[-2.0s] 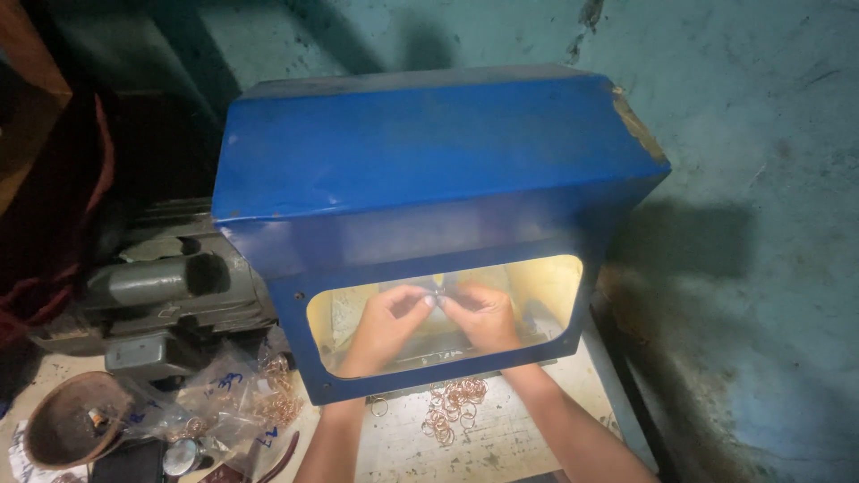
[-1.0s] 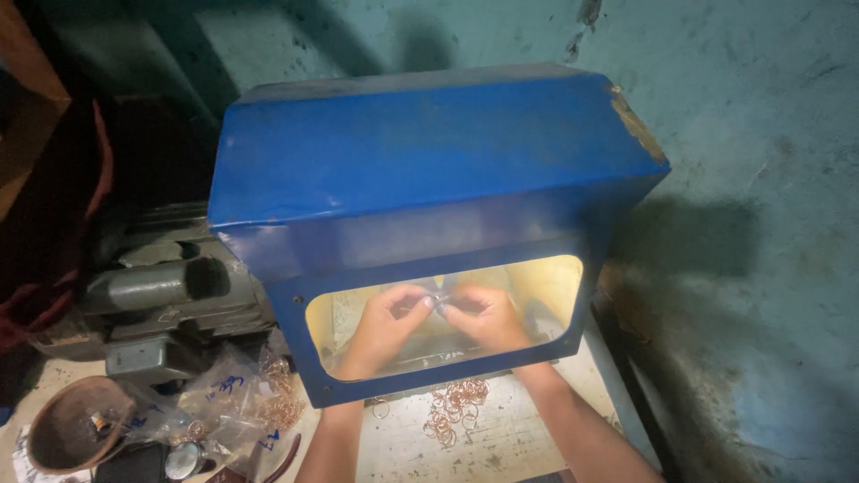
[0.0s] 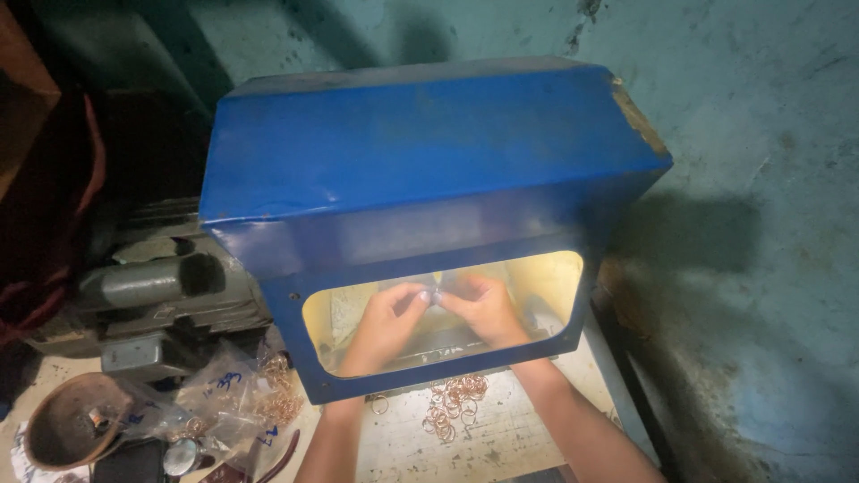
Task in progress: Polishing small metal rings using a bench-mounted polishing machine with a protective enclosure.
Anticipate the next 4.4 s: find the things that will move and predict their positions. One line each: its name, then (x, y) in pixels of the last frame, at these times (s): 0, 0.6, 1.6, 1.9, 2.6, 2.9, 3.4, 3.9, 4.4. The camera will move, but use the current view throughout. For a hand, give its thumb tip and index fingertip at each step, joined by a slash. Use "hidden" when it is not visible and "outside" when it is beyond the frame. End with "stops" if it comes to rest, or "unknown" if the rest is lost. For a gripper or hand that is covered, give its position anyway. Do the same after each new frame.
small metal ring: hidden hidden hidden hidden hidden hidden hidden (424, 340) (430, 304)
left hand: (428, 291)/(433, 286) (428, 294)/(429, 285) (386, 278)/(386, 275) (409, 304)/(409, 297) (423, 378)/(419, 369) (429, 395)/(420, 383) (450, 395)/(424, 378) (435, 347)/(427, 336) (431, 303)/(425, 293)
right hand: (428, 295)/(444, 293) (429, 290)/(433, 292) (401, 379)/(408, 368) (429, 364)/(429, 351) (430, 364)/(416, 342) (437, 344)/(425, 331) (435, 289)/(457, 263) (453, 338)/(448, 318) (429, 327)/(433, 310)

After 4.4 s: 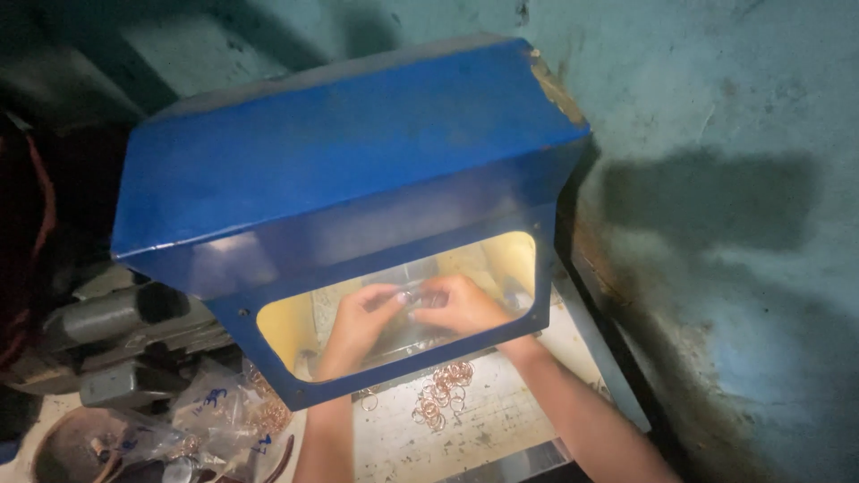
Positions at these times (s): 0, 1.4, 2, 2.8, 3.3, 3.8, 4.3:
small metal ring: (408, 298) (412, 285) (411, 284) (413, 297) (407, 293) (378, 278) (417, 336)
left hand: (408, 297)/(402, 288) (405, 282)/(412, 278) (403, 278)/(412, 277) (411, 300)/(418, 296) (404, 290)/(401, 278) (380, 280)/(377, 275) (423, 348)/(420, 344)
right hand: (407, 321)/(412, 303) (417, 282)/(425, 289) (414, 282)/(423, 286) (415, 295)/(421, 303) (406, 300)/(418, 293) (441, 348)/(428, 336) (422, 294)/(432, 262)

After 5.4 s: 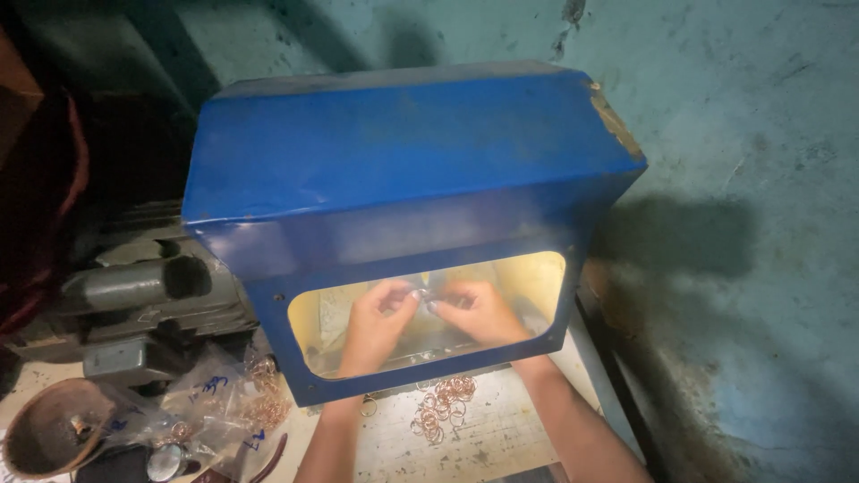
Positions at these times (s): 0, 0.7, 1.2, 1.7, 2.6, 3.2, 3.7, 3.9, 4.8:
right hand: (425, 307)/(429, 303) (435, 292)/(445, 302) (435, 291)/(444, 304) (416, 294)/(428, 303) (419, 305)/(431, 300) (435, 294)/(448, 305) (434, 292)/(446, 304) (425, 297)/(440, 304) (429, 294)/(439, 291)

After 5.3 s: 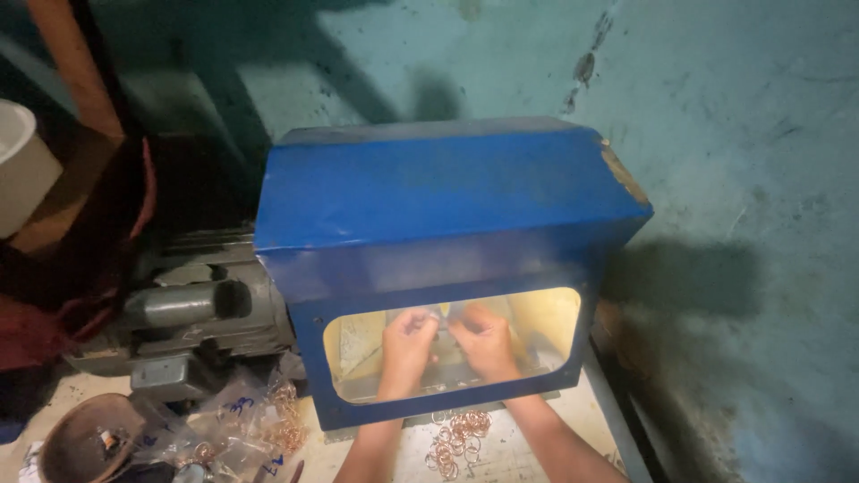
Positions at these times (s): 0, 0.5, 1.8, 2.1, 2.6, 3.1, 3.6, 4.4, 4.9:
left hand: (436, 319)/(435, 316) (430, 328)/(426, 319) (440, 330)/(440, 322) (443, 323)/(445, 319) (436, 322)/(440, 318) (443, 327)/(442, 320) (439, 318)/(440, 313) (441, 337)/(442, 327) (436, 327)/(438, 319)

